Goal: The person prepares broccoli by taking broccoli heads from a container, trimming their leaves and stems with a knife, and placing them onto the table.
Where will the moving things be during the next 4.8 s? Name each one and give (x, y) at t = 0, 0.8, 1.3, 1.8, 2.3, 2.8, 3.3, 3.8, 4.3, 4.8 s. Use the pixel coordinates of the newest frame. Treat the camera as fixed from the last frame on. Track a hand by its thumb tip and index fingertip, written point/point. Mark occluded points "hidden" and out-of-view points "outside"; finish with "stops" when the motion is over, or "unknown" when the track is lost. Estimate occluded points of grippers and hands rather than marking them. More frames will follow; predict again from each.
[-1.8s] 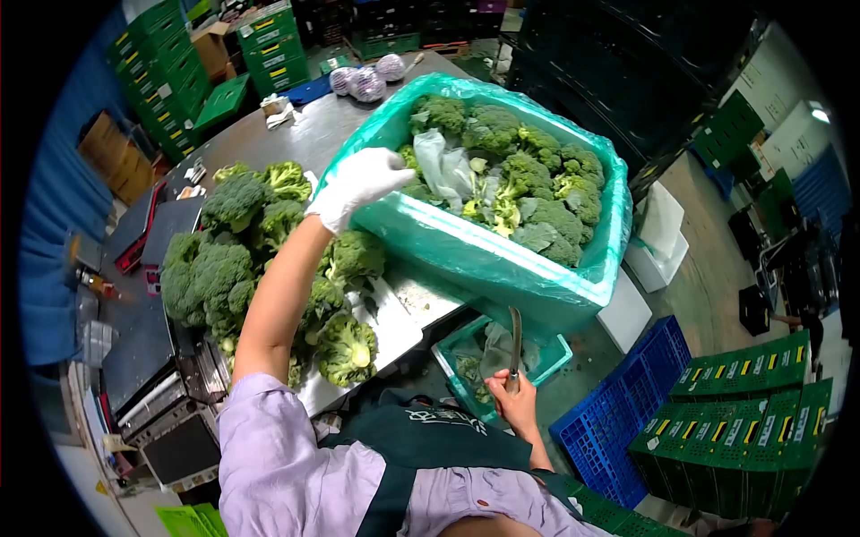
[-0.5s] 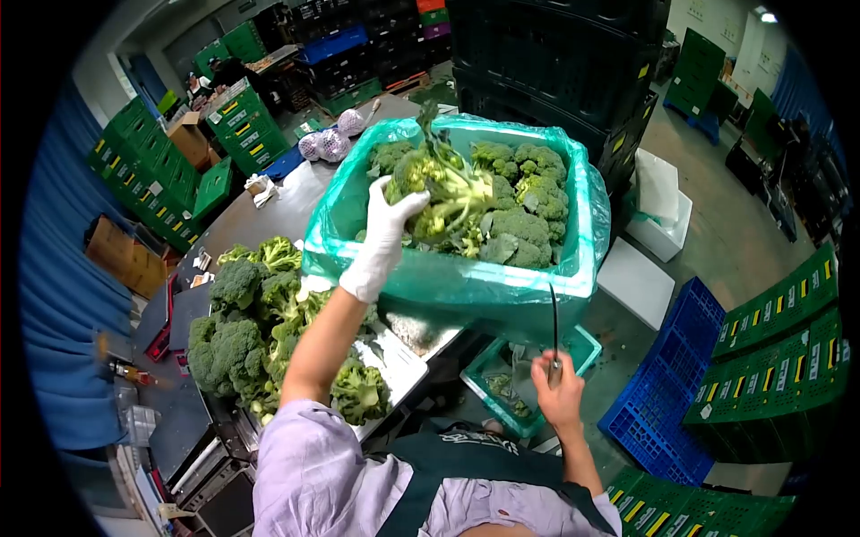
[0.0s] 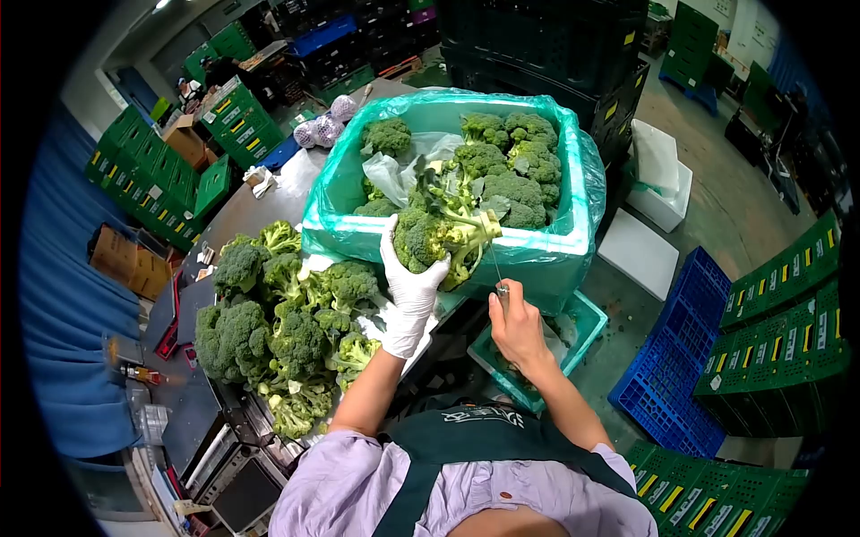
curved knife: (499, 275) (548, 296) (553, 345) (522, 357) (575, 338) (560, 350) (541, 374) (544, 374) (543, 372) (524, 377)
leafy broccoli head: (441, 239) (449, 257) (506, 319) (496, 334) (522, 356) (517, 353) (504, 359) (501, 366) (495, 360) (494, 360)
left hand: (445, 259)/(397, 218) (442, 268)/(414, 228) (509, 340)/(485, 296) (497, 340)/(481, 313) (502, 345)/(506, 325) (506, 369)/(505, 318) (489, 351)/(502, 346) (486, 355)/(494, 350) (483, 367)/(491, 326) (479, 355)/(490, 333)
right hand: (493, 299)/(502, 288) (538, 310)/(549, 304) (559, 379)/(566, 374) (535, 391)/(545, 381) (549, 366)/(552, 366) (537, 378)/(544, 383) (558, 396)/(564, 390) (557, 389)/(561, 385) (556, 395)/(565, 394) (554, 391)/(559, 394)

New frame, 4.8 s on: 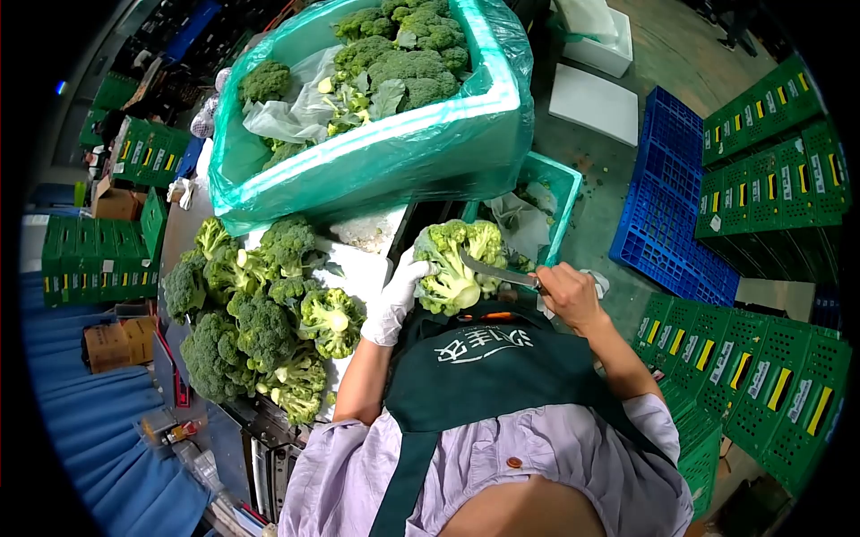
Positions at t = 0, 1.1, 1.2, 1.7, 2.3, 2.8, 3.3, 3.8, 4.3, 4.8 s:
curved knife: (499, 273) (488, 274) (489, 271) (537, 247) (507, 226) (541, 206) (521, 263) (516, 251) (524, 224) (492, 207)
leafy broccoli head: (458, 264) (454, 284) (458, 284) (456, 275) (478, 254) (482, 241) (455, 235) (450, 233) (443, 230) (460, 246)
left hand: (434, 266)/(441, 235) (439, 271)/(452, 262) (442, 272)/(455, 266) (439, 278)/(452, 240) (470, 241)/(469, 223) (431, 238)/(465, 224) (411, 224)/(449, 217) (420, 229)/(441, 218) (413, 218)/(438, 205) (422, 227)/(467, 224)
right hand: (539, 279)/(546, 281) (535, 281)/(535, 278) (536, 277)/(536, 275) (546, 256)/(557, 250) (484, 275)/(504, 238) (512, 240)/(516, 243) (539, 275)/(544, 260) (544, 277)/(544, 263) (534, 263)/(545, 252) (484, 257)/(499, 239)

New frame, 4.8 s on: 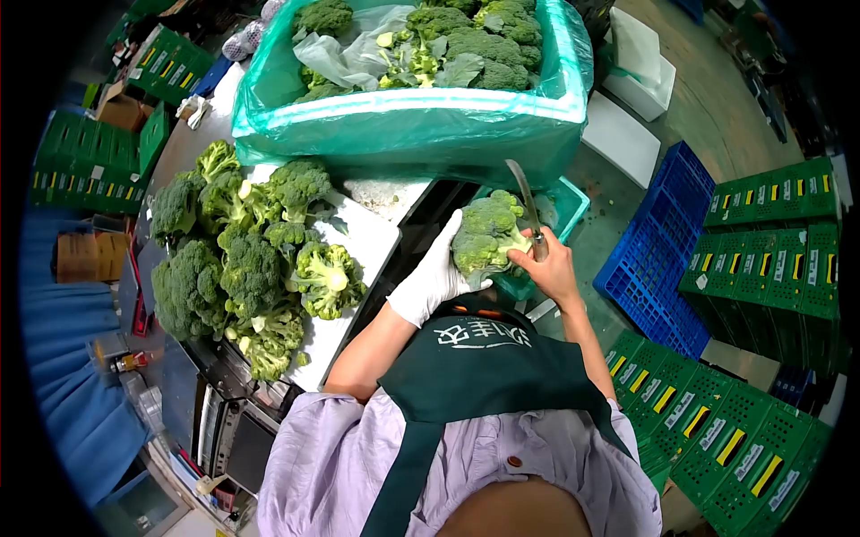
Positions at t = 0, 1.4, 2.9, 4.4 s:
curved knife: (528, 207) (507, 263) (518, 269) (492, 265)
leafy broccoli head: (489, 235) (480, 246) (470, 244) (448, 223)
left hand: (461, 206)/(502, 216) (464, 234)/(469, 227) (466, 244)/(458, 213) (452, 246)/(427, 203)
right hand: (508, 252)/(524, 239) (545, 279)/(552, 276) (548, 273)/(554, 281) (527, 277)/(537, 281)

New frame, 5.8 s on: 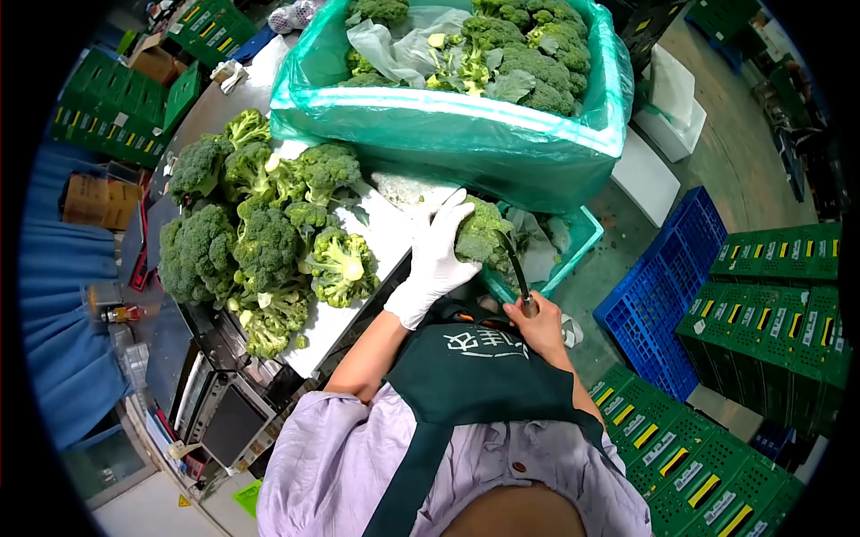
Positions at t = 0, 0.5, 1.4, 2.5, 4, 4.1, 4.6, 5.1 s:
curved knife: (517, 270) (524, 273) (569, 265) (559, 258) (469, 197) (468, 194) (448, 208) (469, 223)
leafy broccoli head: (478, 234) (484, 234) (482, 238) (474, 236) (215, 193) (149, 208) (158, 235) (155, 236)
left hand: (473, 254)/(472, 207) (476, 258)/(478, 209) (480, 258)/(479, 216) (470, 262)/(455, 214) (215, 207)/(183, 199) (148, 214)/(126, 221) (145, 232)/(143, 240) (172, 97)/(170, 90)
right hand: (508, 306)/(518, 309) (525, 305)/(537, 304) (547, 295)/(553, 304) (537, 293)/(541, 297) (469, 242)/(464, 241) (470, 240)/(465, 239) (450, 253)/(450, 248) (465, 269)/(466, 264)

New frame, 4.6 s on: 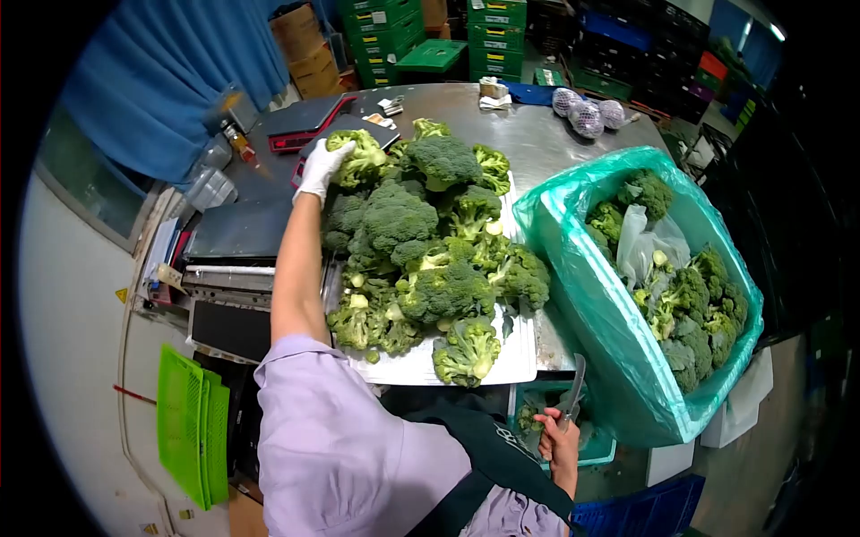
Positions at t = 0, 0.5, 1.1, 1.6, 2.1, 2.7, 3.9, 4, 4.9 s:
curved knife: (575, 389) (574, 407) (580, 460) (587, 455) (658, 459) (627, 483) (637, 519) (633, 517) (581, 491)
round broccoli head: (646, 195) (646, 195) (636, 189) (692, 229) (635, 447) (603, 463) (605, 498) (608, 488) hidden
left hand: (351, 144)/(338, 143) (514, 112)/(511, 100) (661, 205)/(670, 198) (677, 249)/(705, 218) (608, 463)/(642, 443) (588, 481)/(621, 437) (578, 489)/(625, 487) (595, 481)/(639, 476) (701, 300)/(702, 283)
right hand: (550, 418)/(549, 411) (545, 434)/(546, 429) (548, 470)/(549, 470) (559, 469)/(559, 468) (618, 474)/(627, 458) (585, 490)/(595, 484) (594, 509)/(609, 502) (591, 506)/(606, 501) (553, 491)/(556, 493)

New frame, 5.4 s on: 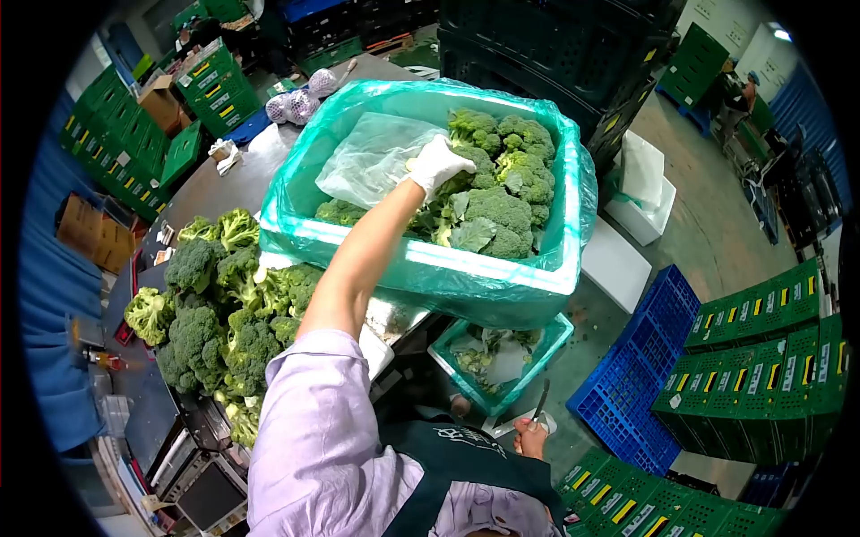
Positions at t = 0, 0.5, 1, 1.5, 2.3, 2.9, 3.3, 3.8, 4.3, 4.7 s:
curved knife: (540, 404) (541, 383) (553, 364) (560, 389) (553, 389) (528, 398) (506, 404) (587, 391) (592, 387) (586, 401)
broccoli head with yellowish patch: (469, 166) (406, 194) (471, 367) (484, 381) (485, 391) (481, 386) (475, 390) (531, 385) (546, 397) (528, 367)
left hand: (474, 170)/(445, 146) (380, 213)/(358, 193) (452, 400)/(429, 370) (461, 410)/(450, 378) (456, 404)/(467, 374) (448, 390)/(470, 384) (455, 376)/(482, 376) (473, 416)/(491, 399) (483, 427)/(499, 416) (481, 411)/(488, 403)
right hand: (516, 423)/(523, 421) (515, 407)/(523, 406) (496, 409)/(520, 381) (493, 419)/(514, 406) (494, 421)/(510, 412) (485, 433)/(510, 416) (475, 430)/(501, 413) (559, 408)/(551, 410) (567, 419)/(552, 411) (566, 396)/(563, 400)

